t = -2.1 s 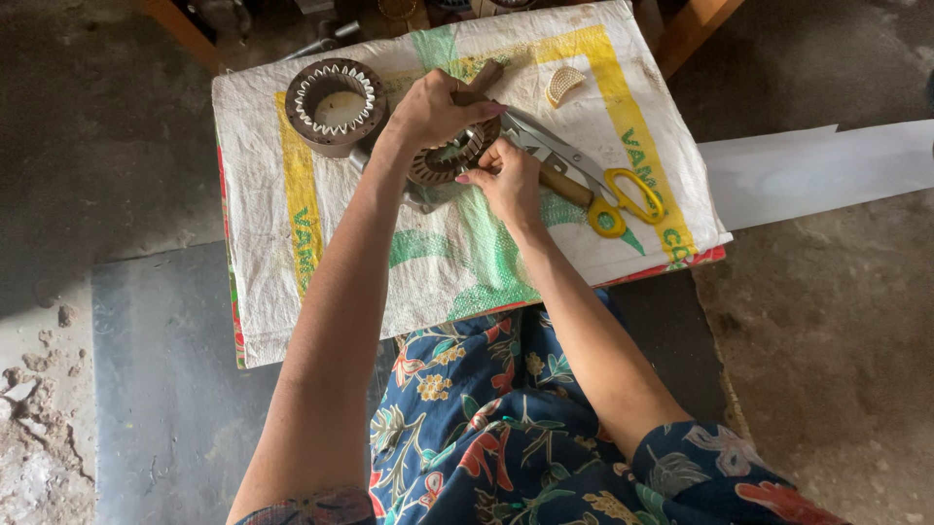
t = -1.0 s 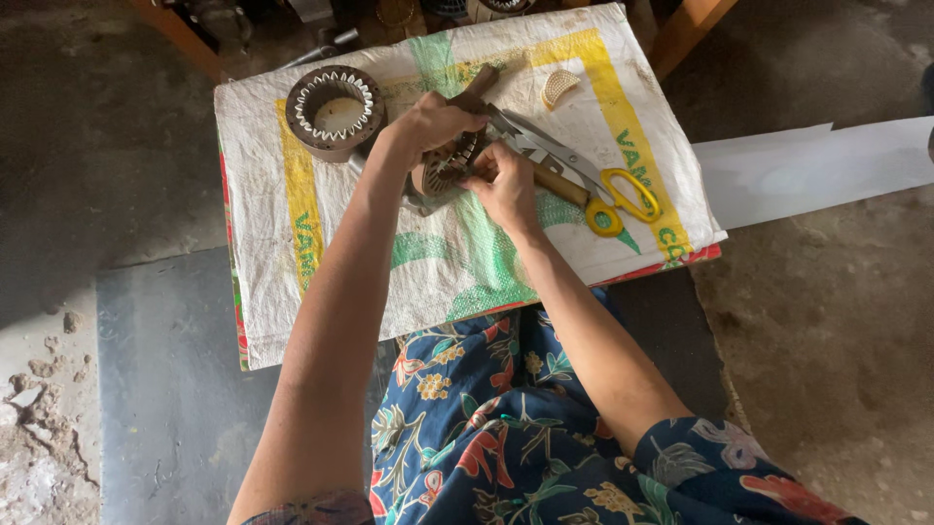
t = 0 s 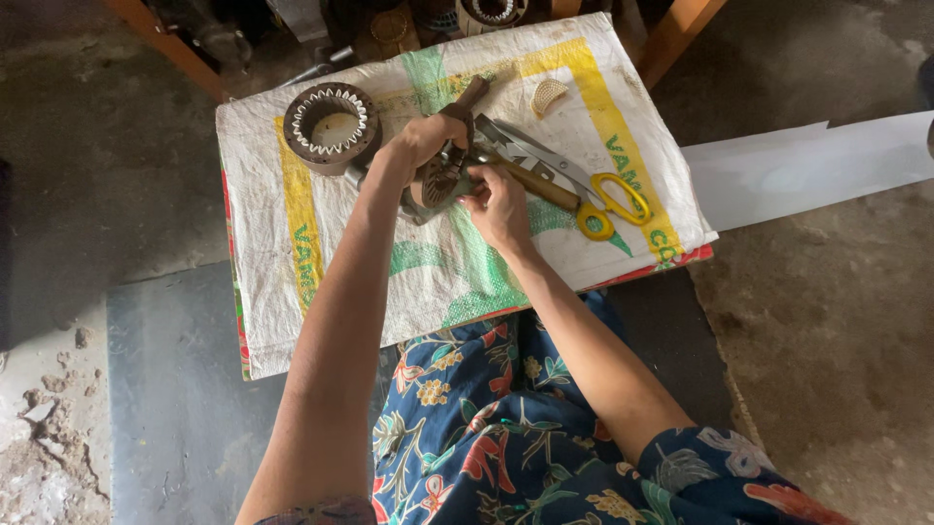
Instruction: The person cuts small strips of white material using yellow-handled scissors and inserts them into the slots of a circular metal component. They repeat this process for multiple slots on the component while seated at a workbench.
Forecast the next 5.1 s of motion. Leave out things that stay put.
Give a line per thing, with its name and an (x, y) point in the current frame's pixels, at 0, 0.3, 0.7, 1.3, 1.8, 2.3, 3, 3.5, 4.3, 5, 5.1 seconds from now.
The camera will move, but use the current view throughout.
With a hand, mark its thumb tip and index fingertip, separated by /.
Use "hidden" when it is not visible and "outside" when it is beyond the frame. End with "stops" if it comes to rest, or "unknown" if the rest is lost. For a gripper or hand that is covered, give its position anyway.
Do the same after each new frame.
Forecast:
right hand: (465, 199)/(471, 174) (465, 198)/(468, 174) (466, 195)/(466, 174) (461, 194)/(459, 175) (462, 188)/(460, 177) (465, 186)/(462, 176) (469, 186)/(466, 167) stops

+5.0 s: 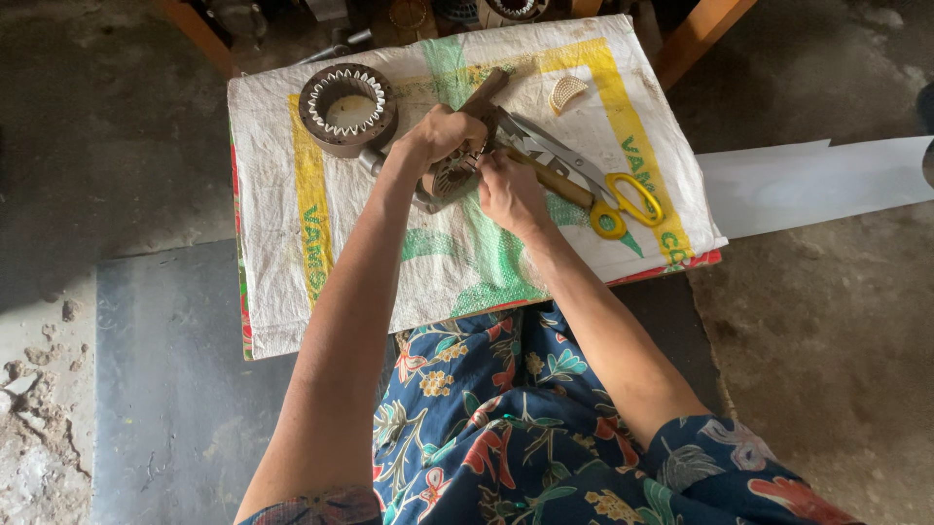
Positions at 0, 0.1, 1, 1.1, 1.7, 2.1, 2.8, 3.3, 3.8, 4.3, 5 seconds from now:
brown slotted metal stator ring: (454, 155) (452, 155) (442, 142) stops
small white insulation strip: (474, 162) (473, 162) (480, 165) (481, 168) (484, 167) (488, 166) (490, 161) (482, 151) (477, 148) (478, 147) (486, 140)
left hand: (472, 143)/(473, 144) (470, 144)/(473, 143) (449, 118)/(430, 108) (443, 114)/(424, 101) (430, 120)/(400, 108) (438, 127)/(418, 109) (488, 150)/(485, 147) (479, 139)/(477, 131) (480, 145)/(477, 131) (480, 146)/(480, 130) (485, 143)/(484, 127)
right hand: (483, 175)/(483, 165) (484, 175)/(483, 163) (495, 165)/(496, 166) (497, 165)/(496, 168) (502, 164)/(502, 167) (505, 163)/(506, 163) (508, 154)/(503, 159) (595, 192)/(600, 179) (617, 212)/(607, 173) (603, 212)/(611, 173) (610, 211)/(621, 169)

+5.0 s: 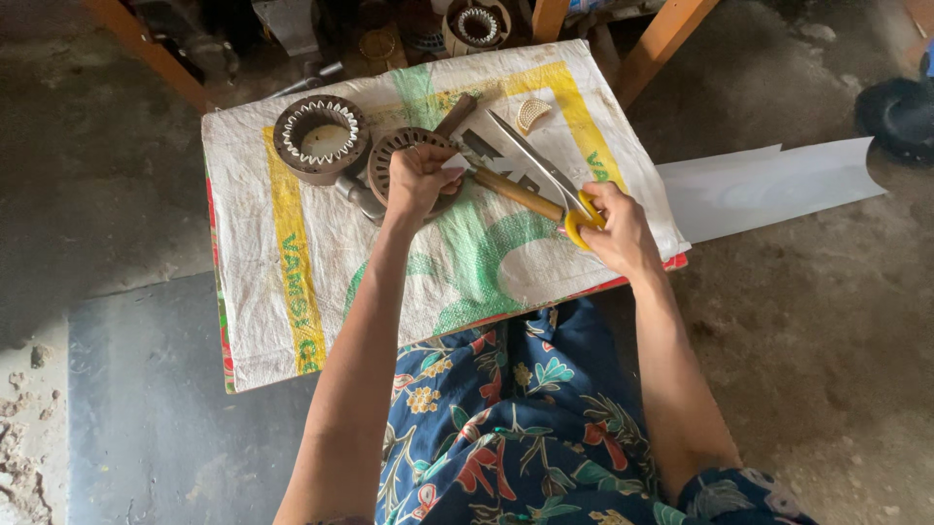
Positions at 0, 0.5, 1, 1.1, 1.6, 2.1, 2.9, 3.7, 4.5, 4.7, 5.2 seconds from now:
yellow-handled scissors: (562, 185) (525, 188) (523, 178) (518, 180) (506, 183) (510, 181) (508, 182) (504, 188) (507, 185) stops
small white insulation strip: (457, 163) (465, 155) (464, 154) (464, 153) stops
left hand: (456, 167)/(454, 151) (464, 158)/(462, 143) (462, 157)/(461, 144) (462, 156)/(461, 143) (460, 155)/(459, 142) (461, 155)/(461, 143) (461, 154)/(461, 141) (457, 147)/(458, 135) stops
right hand: (578, 225)/(585, 185) (532, 236)/(541, 201) (517, 229)/(535, 194) (513, 228)/(533, 193) (511, 234)/(523, 196) (512, 232)/(525, 198) (507, 230)/(524, 199) (498, 242)/(525, 204) (500, 239)/(526, 203) (500, 238)/(526, 201) (505, 233)/(528, 201)

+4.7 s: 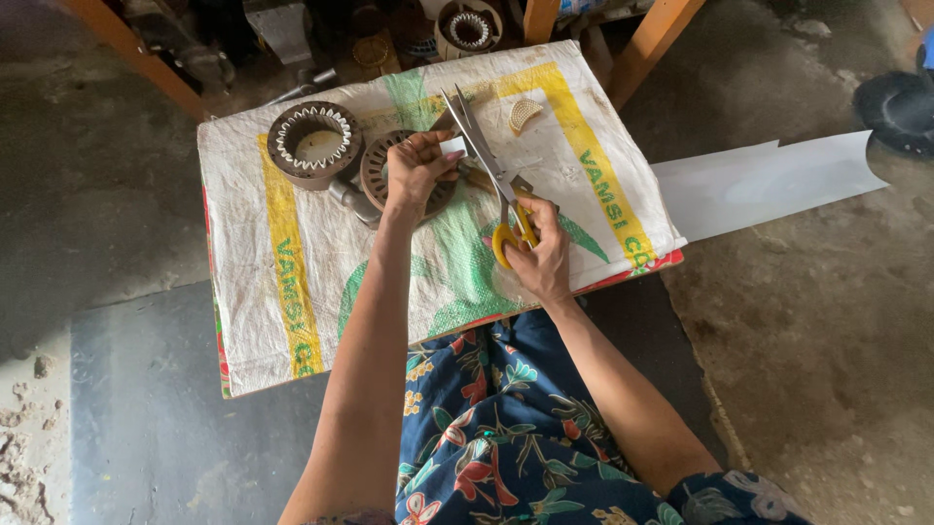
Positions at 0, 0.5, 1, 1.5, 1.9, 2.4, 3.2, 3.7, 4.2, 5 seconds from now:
left hand: (455, 154)/(451, 135) (455, 151)/(449, 134) (452, 153)/(452, 144) (451, 155)/(451, 142) (453, 155)/(453, 145) (449, 150)/(453, 140) (444, 144)/(451, 144) stops

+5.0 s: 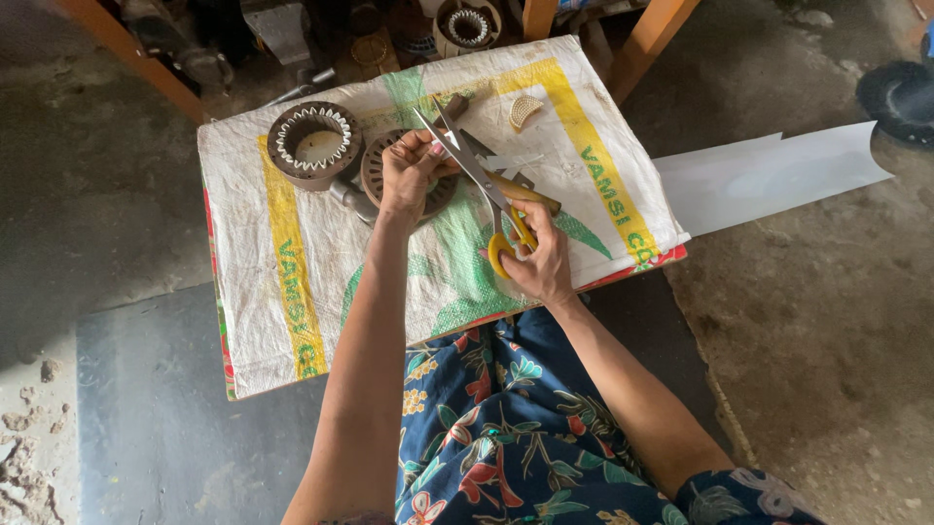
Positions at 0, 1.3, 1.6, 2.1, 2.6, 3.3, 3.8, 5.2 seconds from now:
yellow-handled scissors: (492, 194) (493, 193) (493, 192) (495, 194) (497, 193) (499, 195) (517, 185) (544, 176)
small white insulation strip: (442, 143) (445, 143) (445, 144) (445, 146) (446, 147) (447, 147) (452, 146) (473, 179)
left hand: (441, 144)/(445, 137) (442, 145)/(446, 139) (443, 145)/(445, 139) (443, 144)/(446, 138) (444, 144)/(445, 138) (444, 142)/(446, 137) (444, 142)/(447, 138) (424, 156)/(426, 159)
right hand: (484, 250)/(513, 205) (484, 250)/(514, 206) (486, 252)/(513, 208) (500, 246)/(509, 209) (504, 244)/(511, 209) (508, 242)/(509, 209) (525, 228)/(531, 190) (481, 183)/(480, 180)

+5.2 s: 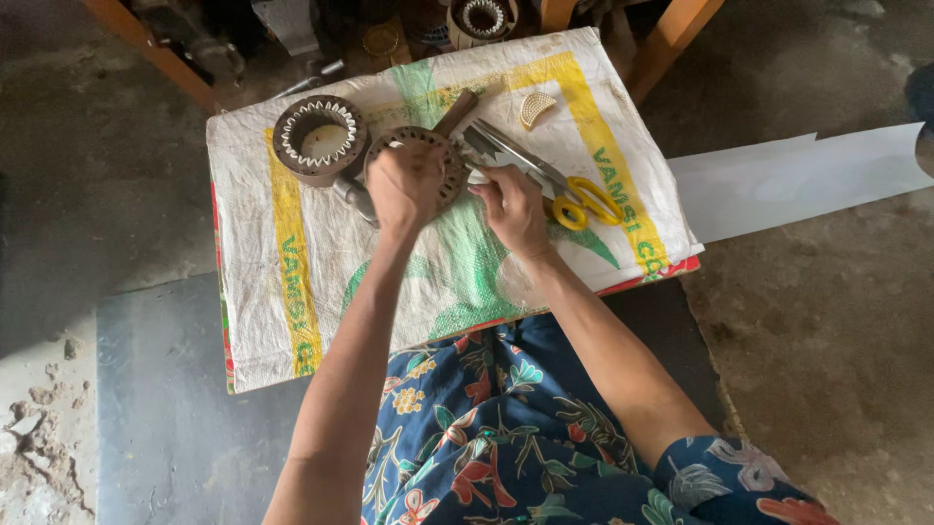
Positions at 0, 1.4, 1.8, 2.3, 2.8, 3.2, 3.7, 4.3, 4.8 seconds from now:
brown slotted metal stator ring: (414, 171) (428, 158) (429, 161) (428, 160) (432, 159) stops
small white insulation strip: (476, 175) (464, 181) (457, 173) (455, 173) (454, 174) (455, 176) (455, 174) hidden hidden
left hand: (428, 150)/(430, 153) (476, 123)/(435, 126) (473, 126)/(435, 135) (473, 126)/(440, 136) (478, 128)/(436, 125) (478, 128)/(439, 128) (479, 128)/(440, 128) (484, 136)/(451, 134) (488, 143)/(458, 138)
right hand: (483, 180)/(483, 177) (470, 184)/(476, 183) (464, 180)/(465, 177) (461, 180)/(460, 177) (461, 180)/(459, 175) (460, 181)/(461, 173) (465, 175)/(466, 177) stops

